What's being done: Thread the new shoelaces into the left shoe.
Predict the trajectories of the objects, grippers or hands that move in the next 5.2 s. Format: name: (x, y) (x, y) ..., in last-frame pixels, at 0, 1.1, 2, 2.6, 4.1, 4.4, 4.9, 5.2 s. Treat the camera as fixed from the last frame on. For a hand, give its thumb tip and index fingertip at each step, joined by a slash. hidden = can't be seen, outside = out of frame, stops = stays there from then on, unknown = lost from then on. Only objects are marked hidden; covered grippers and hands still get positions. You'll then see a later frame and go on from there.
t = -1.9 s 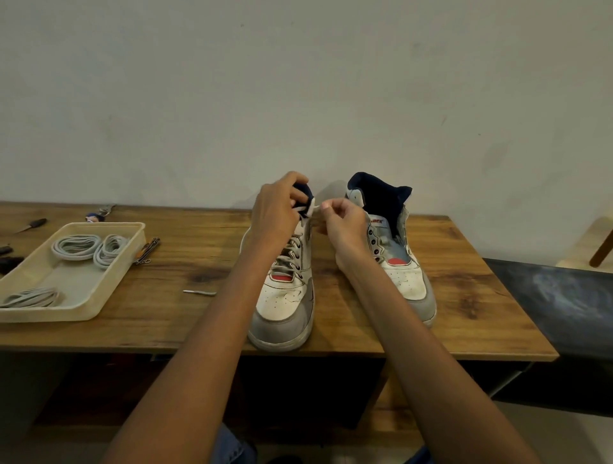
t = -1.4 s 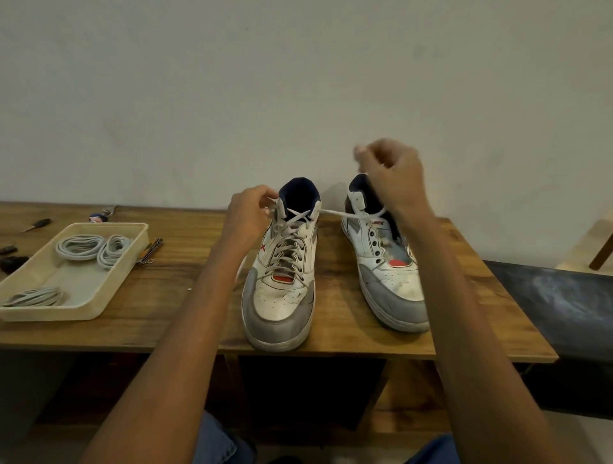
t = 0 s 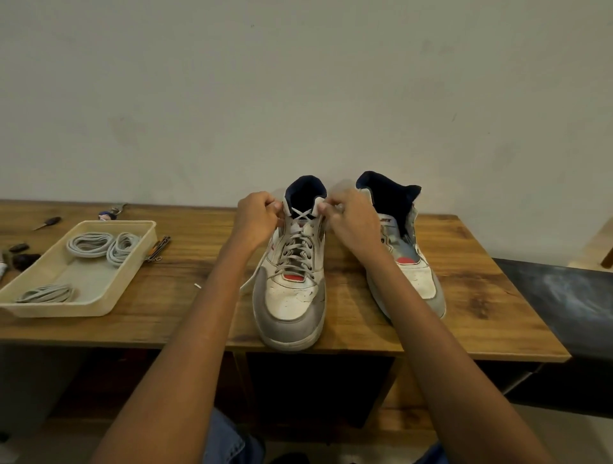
white and grey high-top sneaker: (293, 269) (307, 270) stops
left hand: (275, 201)/(283, 211) (283, 183)/(290, 175) (287, 198)/(311, 178) (280, 180)/(291, 147) (297, 197)/(297, 187) (296, 191)/(295, 185) (289, 188)/(294, 185) (289, 188)/(293, 185)
right hand: (321, 200)/(320, 211) (315, 174)/(313, 167) (297, 191)/(294, 188) (294, 187)/(297, 172) (306, 193)/(294, 178) (301, 191)/(295, 190) (309, 204)/(295, 202) (297, 197)/(299, 194)

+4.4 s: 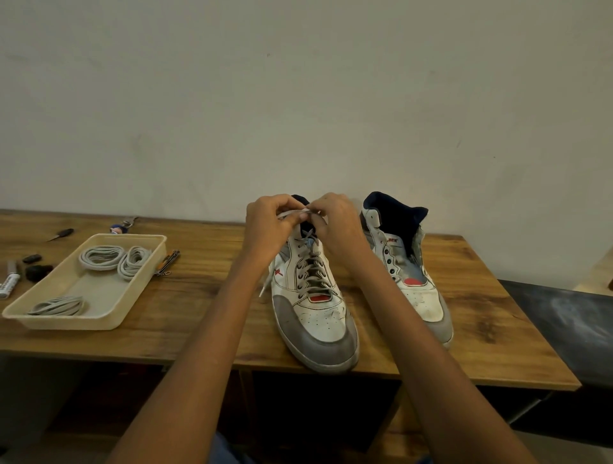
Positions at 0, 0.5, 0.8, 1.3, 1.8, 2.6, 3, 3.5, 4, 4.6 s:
left hand: (306, 211)/(305, 204) (300, 207)/(304, 205) (299, 207)/(304, 205) (300, 208)/(303, 209) (302, 209)/(304, 207) (276, 229)/(280, 234) (294, 222)/(298, 227) (285, 212)/(299, 222) (297, 205)/(305, 207) (315, 220)/(308, 206)
right hand: (311, 210)/(305, 209) (318, 223)/(305, 221) (307, 216)/(309, 214) (392, 128)/(372, 139) (306, 224)/(324, 220) (354, 231)/(354, 234) (310, 237)/(318, 236) (319, 234)/(325, 242) (324, 207)/(318, 210) (320, 211)/(322, 204)

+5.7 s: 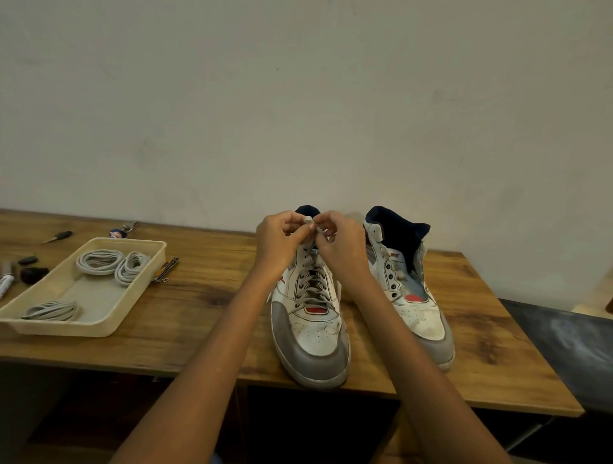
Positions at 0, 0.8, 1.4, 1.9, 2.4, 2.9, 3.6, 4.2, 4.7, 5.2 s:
left hand: (312, 224)/(309, 220) (310, 224)/(309, 227) (298, 239)/(296, 241) (306, 237)/(301, 235) (292, 239)/(297, 241) (297, 245)/(299, 244) (318, 241)/(304, 235) (318, 236)/(302, 233) (309, 241)/(304, 233) (285, 233)/(284, 232)
right hand: (316, 230)/(312, 221) (321, 235)/(318, 222) (341, 238)/(341, 243) (316, 255)/(325, 251) (334, 259)/(343, 253) (328, 262)/(334, 257) (321, 244)/(320, 232) (322, 242)/(320, 237) (316, 235)/(322, 250) (316, 216)/(322, 223)

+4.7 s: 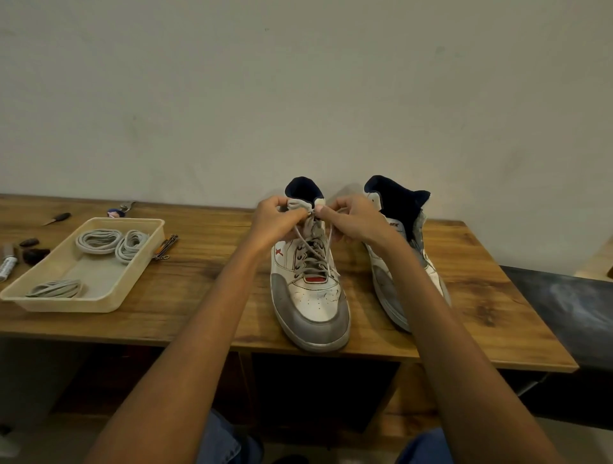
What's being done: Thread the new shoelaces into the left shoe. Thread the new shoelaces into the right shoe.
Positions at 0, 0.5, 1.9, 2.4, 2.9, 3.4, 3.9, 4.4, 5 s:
white and grey high-top sneaker: (309, 269) (308, 269) (298, 264) (298, 264) (309, 266) (305, 257) (298, 256) stops
white and grey high-top sneaker: (402, 258) (402, 258) (402, 258) (402, 258) (402, 258) (375, 257) (373, 262) stops
white shoelace: (56, 289) (56, 289) hidden (97, 215) (439, 169) (403, 227) (406, 216) (470, 280) (466, 286)
left hand: (306, 213)/(301, 205) (282, 206)/(281, 204) (47, 274)/outside (62, 264)/(18, 249) (352, 253)/(293, 225) (340, 249)/(282, 205) (410, 218)/(399, 215) (439, 245)/(409, 206) (425, 214)/(427, 197)
right hand: (313, 206)/(320, 221) (312, 186)/(319, 193) (76, 282)/(70, 275) (112, 230)/(122, 227) (428, 182)/(430, 195) (399, 236)/(397, 242) (411, 216)/(397, 228) (492, 199)/(474, 203) (443, 214)/(426, 224)

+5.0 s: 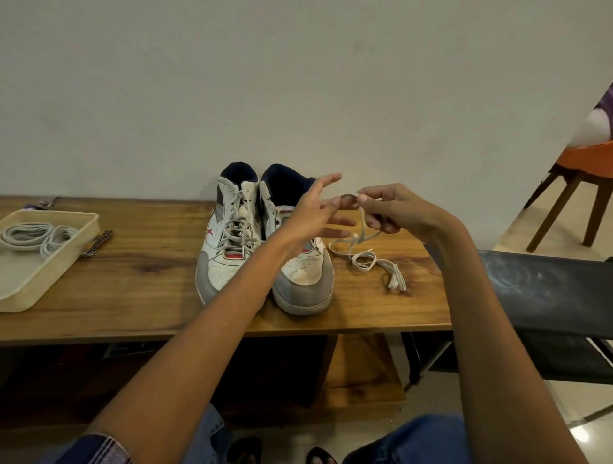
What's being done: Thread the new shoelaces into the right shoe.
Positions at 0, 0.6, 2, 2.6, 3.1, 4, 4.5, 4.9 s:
white shoelace: (369, 258) (371, 257) (363, 261) (362, 265) (360, 264) (348, 267) (349, 273) (347, 274)
left hand: (343, 197)/(346, 182) (335, 187)/(338, 206) (320, 183)/(327, 185) (320, 195)/(323, 198) (313, 204)/(322, 191) (304, 241)/(307, 242) (306, 245)/(307, 244) (310, 249)/(312, 251)
right hand: (355, 196)/(342, 206) (478, 167)/(453, 175) (399, 191)/(402, 196) (441, 155)/(416, 178) (331, 220)/(325, 208) (330, 241)/(329, 243) (318, 248)/(317, 249) (318, 252)/(322, 250)

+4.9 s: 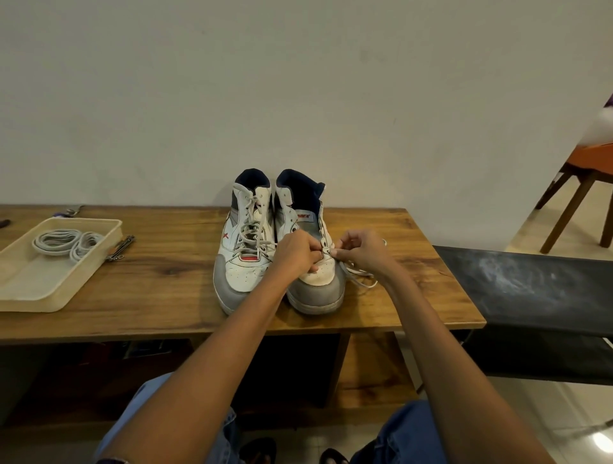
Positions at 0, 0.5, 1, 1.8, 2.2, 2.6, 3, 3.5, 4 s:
white shoelace: (358, 275) (362, 276) (359, 274) (351, 264) (357, 265) (397, 278) (383, 272) (383, 271) (391, 276)
left hand: (322, 251)/(323, 252) (315, 246)/(314, 246) (281, 221)/(281, 222) (309, 243)/(287, 243) (307, 240)/(285, 241) (302, 239)/(286, 245) (289, 258)/(290, 253) (291, 253)/(290, 249) (285, 238)/(285, 236)
right hand: (329, 254)/(334, 251) (316, 232)/(331, 250) (323, 235)/(329, 246) (321, 194)/(316, 188) (307, 214)/(305, 214) (321, 224)/(319, 225) (302, 249)/(297, 249) (304, 254)/(304, 235) (321, 218)/(324, 216)

